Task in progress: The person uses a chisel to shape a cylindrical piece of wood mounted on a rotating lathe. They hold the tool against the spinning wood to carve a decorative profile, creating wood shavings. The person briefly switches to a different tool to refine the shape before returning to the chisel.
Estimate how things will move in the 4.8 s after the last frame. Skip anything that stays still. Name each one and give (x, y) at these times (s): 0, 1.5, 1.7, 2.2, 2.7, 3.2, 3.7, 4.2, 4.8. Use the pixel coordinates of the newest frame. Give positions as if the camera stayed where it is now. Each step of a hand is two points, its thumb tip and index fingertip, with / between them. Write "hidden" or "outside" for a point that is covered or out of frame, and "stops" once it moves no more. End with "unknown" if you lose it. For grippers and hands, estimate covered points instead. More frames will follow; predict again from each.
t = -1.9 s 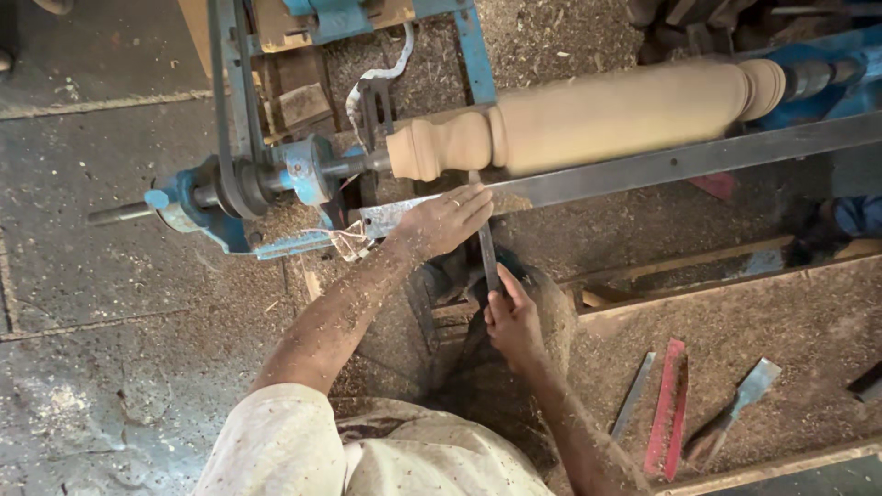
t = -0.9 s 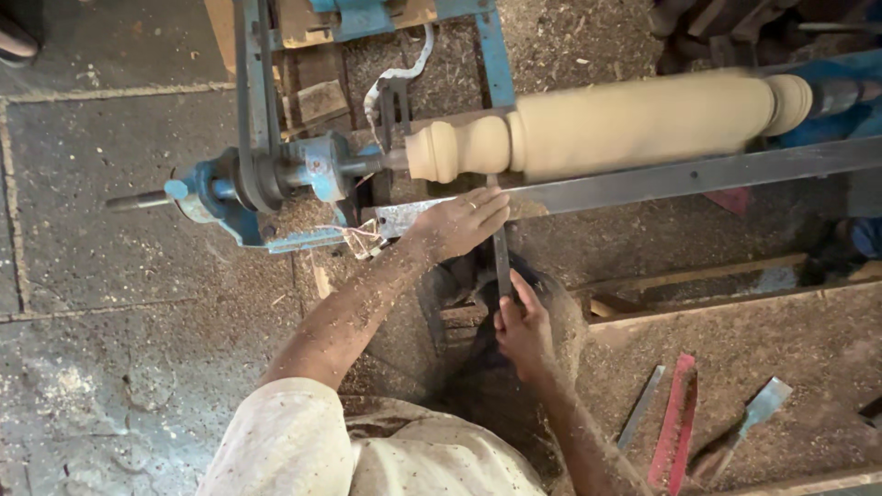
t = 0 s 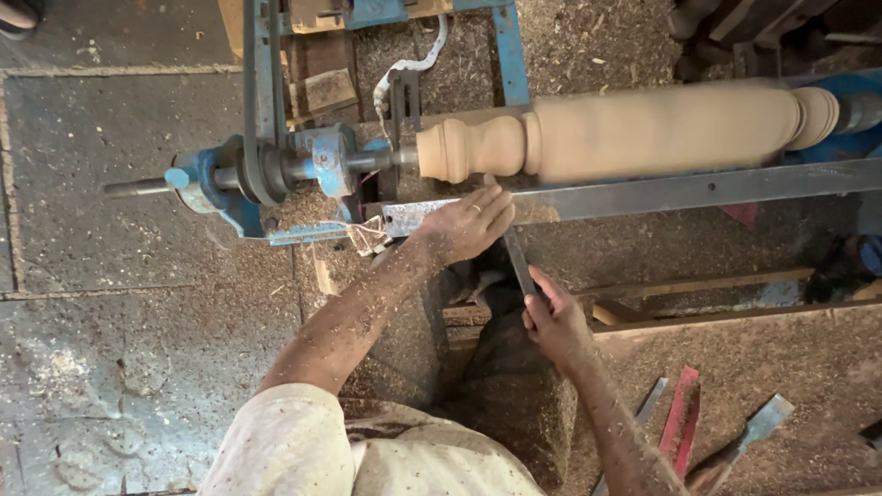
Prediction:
round-nosed dark steel chisel: (518, 262) (509, 269) (493, 273) (501, 267) (505, 262) (508, 261) (514, 260) (496, 268) (497, 263)
right hand: (526, 300)/(528, 269) (518, 309)/(520, 276) (483, 309)/(494, 279) (500, 306)/(506, 275) (509, 300)/(514, 269) (512, 296)/(516, 265) (522, 290)/(523, 258) (492, 305)/(500, 275) (496, 300)/(501, 270)

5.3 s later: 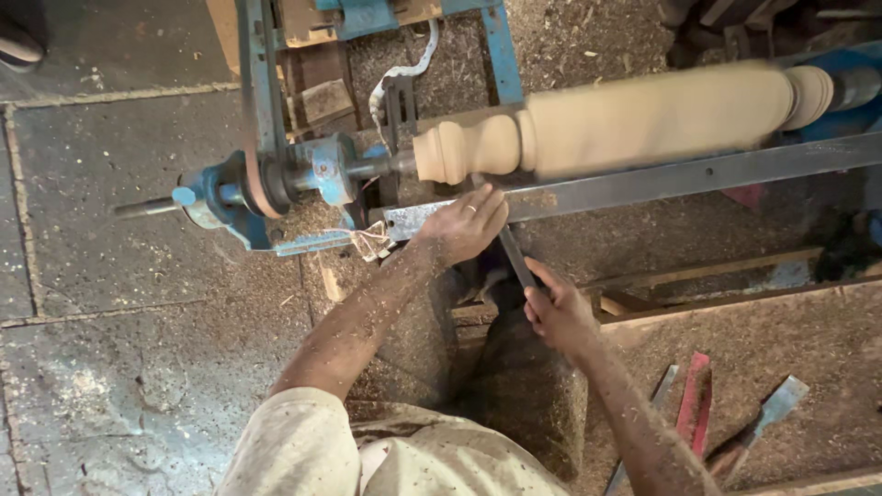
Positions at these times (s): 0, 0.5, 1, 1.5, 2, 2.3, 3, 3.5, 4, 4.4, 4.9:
round-nosed dark steel chisel: (517, 259) (531, 256) (493, 271) (471, 272) (473, 273) (473, 270) (475, 272) (478, 270) (459, 269) (466, 268) (474, 267)
left hand: (494, 223)/(501, 200) (495, 220)/(501, 198) (470, 237)/(488, 216) (455, 239)/(471, 214) (454, 240)/(470, 213) (453, 236)/(470, 214) (456, 232)/(468, 210) (452, 232)/(463, 210) stops
right hand: (527, 293)/(525, 263) (544, 284)/(538, 254) (500, 310)/(502, 278) (470, 308)/(477, 278) (474, 308)/(481, 278) (475, 305)/(482, 276) (478, 303)/(481, 274) (485, 300)/(485, 271) (458, 304)/(468, 276) (470, 301)/(475, 273) (482, 297)/(484, 267)

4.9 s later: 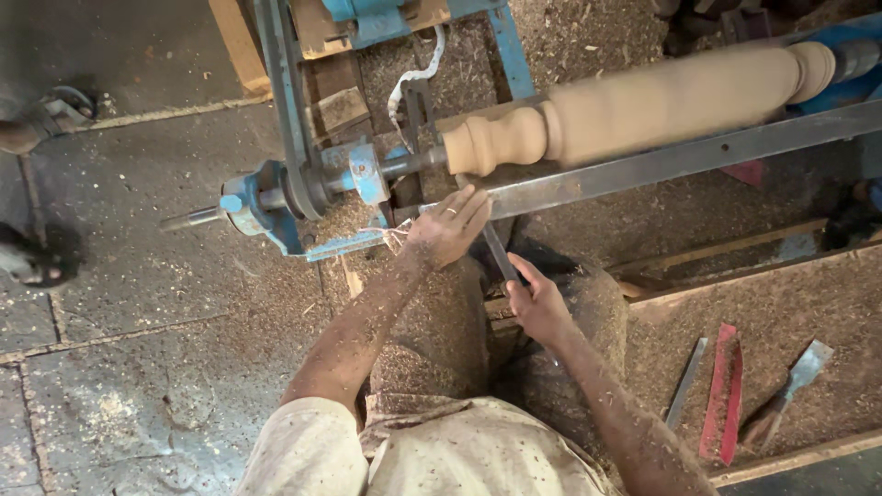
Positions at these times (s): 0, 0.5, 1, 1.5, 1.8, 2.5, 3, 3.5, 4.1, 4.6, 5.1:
round-nosed dark steel chisel: (502, 258) (504, 256) (492, 261) (506, 249) (626, 322) hidden hidden hidden hidden hidden hidden
narrow flat steel chisel: (686, 384) (686, 384) (686, 384) (686, 384) (686, 384) (686, 384) (654, 401) (523, 232) stops
left hand: (476, 224)/(484, 201) (478, 223)/(482, 203) (483, 228)/(486, 208) (475, 227)/(479, 199) (537, 248)/(529, 199) (528, 252)/(516, 232) (566, 243)/(548, 209) (471, 239)/(513, 209) (477, 229)/(509, 195) stops
right hand: (510, 287)/(509, 258) (511, 286)/(508, 256) (494, 294)/(499, 267) (525, 279)/(519, 251) (624, 378)/(630, 354) (646, 403)/(649, 400) (638, 397)/(641, 403) (520, 270)/(512, 271) (523, 258)/(519, 235) stops

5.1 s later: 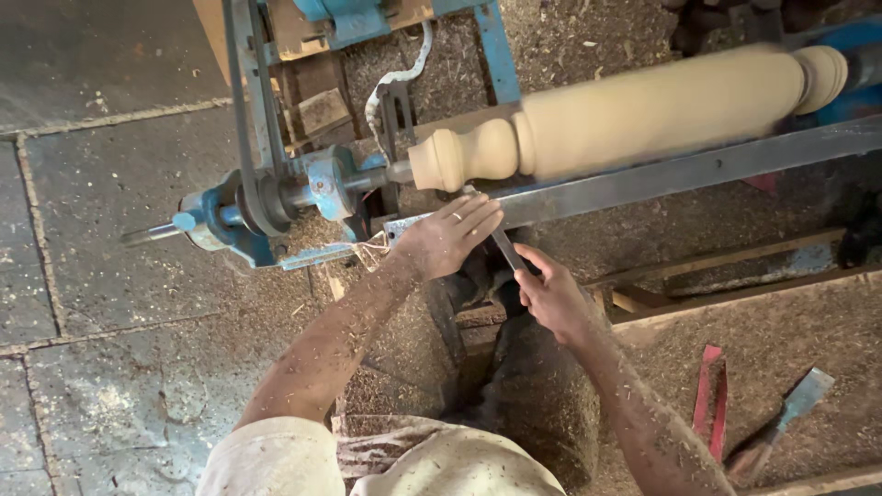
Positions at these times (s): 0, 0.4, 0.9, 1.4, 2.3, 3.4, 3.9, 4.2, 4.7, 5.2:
narrow flat steel chisel: (509, 252) (509, 251) (508, 256) (516, 234) (516, 230) (498, 245) (473, 264) (461, 272) (489, 340) (494, 282)
left hand: (469, 243)/(498, 210) (471, 243)/(497, 211) (468, 247)/(501, 219) (471, 242)/(498, 208) (469, 243)/(497, 206) (487, 250)/(489, 209) (483, 237)/(482, 206) (481, 227)/(480, 206) (464, 309)/(474, 287) (437, 277)/(430, 263)
right hand: (517, 273)/(514, 249) (516, 272)/(514, 248) (508, 276)/(511, 252) (523, 251)/(518, 230) (520, 250)/(517, 226) (503, 263)/(505, 240) (473, 270)/(481, 248) (457, 270)/(469, 250) (482, 335)/(478, 313) (534, 447)/(550, 428)

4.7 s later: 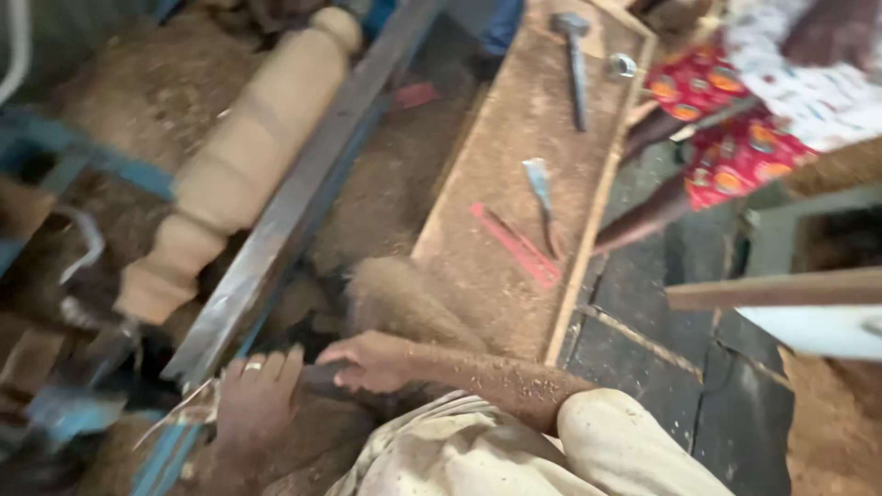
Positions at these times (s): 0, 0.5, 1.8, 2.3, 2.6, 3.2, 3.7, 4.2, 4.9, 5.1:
narrow flat steel chisel: (320, 373) (311, 331) (512, 333) (465, 293) (386, 327) (311, 376) (276, 389) (267, 387) (276, 380) (276, 379)
white pen with blue cap: hidden hidden hidden (596, 295) (507, 223) (464, 217) hidden hidden hidden hidden
left hand: (308, 374)/(297, 353) (286, 377)/(272, 375) (468, 354)/(460, 350) (423, 342)/(418, 336) (345, 379)/(344, 365) (264, 371)/(260, 339) (255, 357)/(234, 335) (249, 351)/(225, 330) (251, 348)/(231, 333) (250, 350)/(232, 335)
right hand: (342, 372)/(326, 363) (479, 386)/(478, 363) (522, 390)/(518, 362) (601, 336)/(597, 322) (518, 243)/(516, 224) (319, 391)/(324, 387) (284, 395)/(277, 379) (268, 396)/(267, 369) (278, 388)/(274, 373) (281, 386)/(276, 372)

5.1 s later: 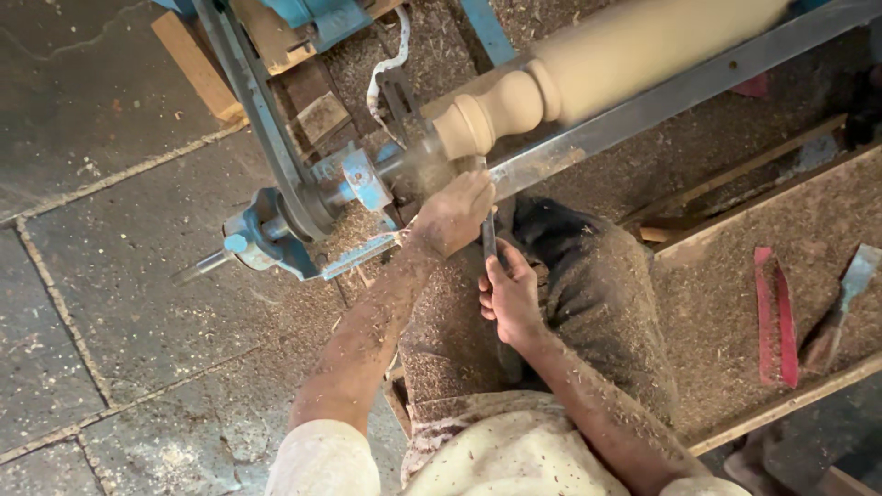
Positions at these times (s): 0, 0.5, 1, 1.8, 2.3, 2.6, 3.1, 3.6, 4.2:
narrow flat steel chisel: (489, 248) (505, 244) (520, 234) (537, 222) (541, 215) (529, 221) (514, 236) (500, 248) (482, 252)
left hand: (489, 210)/(490, 187) (488, 207)/(494, 185) (487, 216)/(499, 184) (480, 215)/(502, 178) (485, 212)/(505, 178) (484, 215)/(498, 182) (488, 211)/(488, 179) stops
right hand: (489, 257)/(486, 241) (508, 256)/(500, 238) (527, 249)/(517, 232) (549, 235)/(536, 218) (558, 232)/(545, 213) (545, 239)/(535, 219) (520, 248)/(510, 230) (502, 256)/(494, 236) (476, 257)/(474, 238)

